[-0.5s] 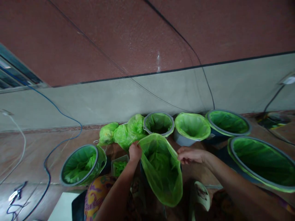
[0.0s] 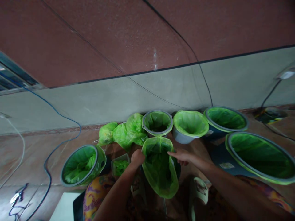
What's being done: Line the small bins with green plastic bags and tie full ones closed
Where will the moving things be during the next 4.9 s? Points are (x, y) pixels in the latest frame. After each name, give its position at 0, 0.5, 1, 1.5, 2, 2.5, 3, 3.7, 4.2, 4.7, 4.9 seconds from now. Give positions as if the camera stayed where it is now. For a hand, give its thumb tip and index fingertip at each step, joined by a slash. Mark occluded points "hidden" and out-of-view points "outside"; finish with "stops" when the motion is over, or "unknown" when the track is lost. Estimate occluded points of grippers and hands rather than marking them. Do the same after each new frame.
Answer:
green plastic bag with white drawstrings: (160, 167) (160, 160) (158, 163) (161, 168) (163, 166) (162, 170) (159, 168) (159, 167) (159, 168) (161, 170) (162, 171)
left hand: (143, 155)/(142, 156) (138, 151)/(139, 152) (143, 133)/(148, 136) (163, 142)/(162, 143) (160, 146)/(159, 144) (170, 153)/(171, 152) (162, 142)/(162, 148) (162, 141)/(161, 148) (165, 149)/(164, 154) (167, 152)/(167, 156) (167, 152)/(167, 156)
right hand: (167, 153)/(174, 160) (178, 150)/(180, 152) (174, 132)/(171, 132) (161, 147)/(157, 140) (170, 136)/(171, 133) (162, 145)/(157, 137) (165, 151)/(162, 144) (164, 151)/(168, 156) (166, 149)/(162, 147) (164, 145)/(165, 150) (166, 144)/(166, 146)

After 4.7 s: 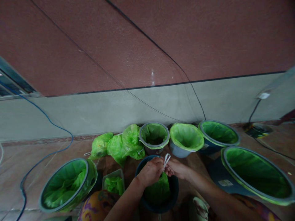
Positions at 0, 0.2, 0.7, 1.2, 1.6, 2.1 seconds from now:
green plastic bag with white drawstrings: (158, 190) (159, 191) (156, 184) stops
left hand: (165, 169)/(165, 173) (165, 169)/(165, 173) (153, 153)/(155, 161) (160, 161)/(161, 169) (158, 159)/(159, 166) (158, 166)/(160, 164)
right hand: (161, 160)/(162, 166) (163, 159)/(163, 162) (165, 155)/(165, 160) (158, 159)/(158, 161) (167, 158)/(165, 161) (168, 172)/(168, 174)

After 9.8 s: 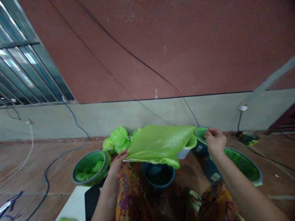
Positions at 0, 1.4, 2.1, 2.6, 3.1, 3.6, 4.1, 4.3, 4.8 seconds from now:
green plastic bin liner: (159, 145) (171, 143) (174, 156) (168, 161) (143, 175) (132, 194) (132, 200) (131, 199) (146, 166)
left hand: (129, 155)/(128, 150) (137, 150)/(136, 147) (133, 144)/(134, 141) (124, 152)/(125, 151) (113, 152)/(121, 154) (113, 193)/(114, 189) (103, 202)/(104, 198) (103, 200)/(103, 196) (111, 162)/(106, 147)
right hand: (203, 130)/(204, 130) (217, 153)/(209, 147) (218, 148)/(213, 145) (200, 202)/(194, 209) (151, 218)/(138, 206) (131, 188)/(130, 183) (148, 176)/(150, 174) (151, 177)/(148, 172) (177, 143)/(172, 134)

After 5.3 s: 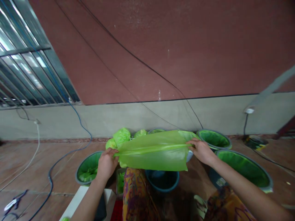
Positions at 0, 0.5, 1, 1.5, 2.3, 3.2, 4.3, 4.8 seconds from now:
green plastic bin liner: (153, 152) (154, 159) (146, 192) (149, 192) (156, 181) (159, 184) (157, 178) (155, 165)
left hand: (117, 157)/(120, 153) (113, 154)/(112, 154) (112, 177)/(112, 177) (121, 184)/(120, 183) (160, 167)/(160, 161) (132, 194)/(131, 189) (117, 171)/(117, 168) (146, 164)/(146, 165)
right hand: (189, 146)/(185, 146) (194, 140)/(192, 142) (174, 165)/(174, 168) unknown

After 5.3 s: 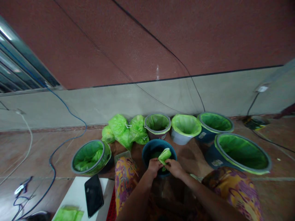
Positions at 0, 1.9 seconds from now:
green plastic bin liner: (164, 157) (164, 163)
left hand: (163, 161)/(162, 162) (145, 157)/(140, 147)
right hand: (166, 165)/(165, 165) (176, 148)/(176, 144)

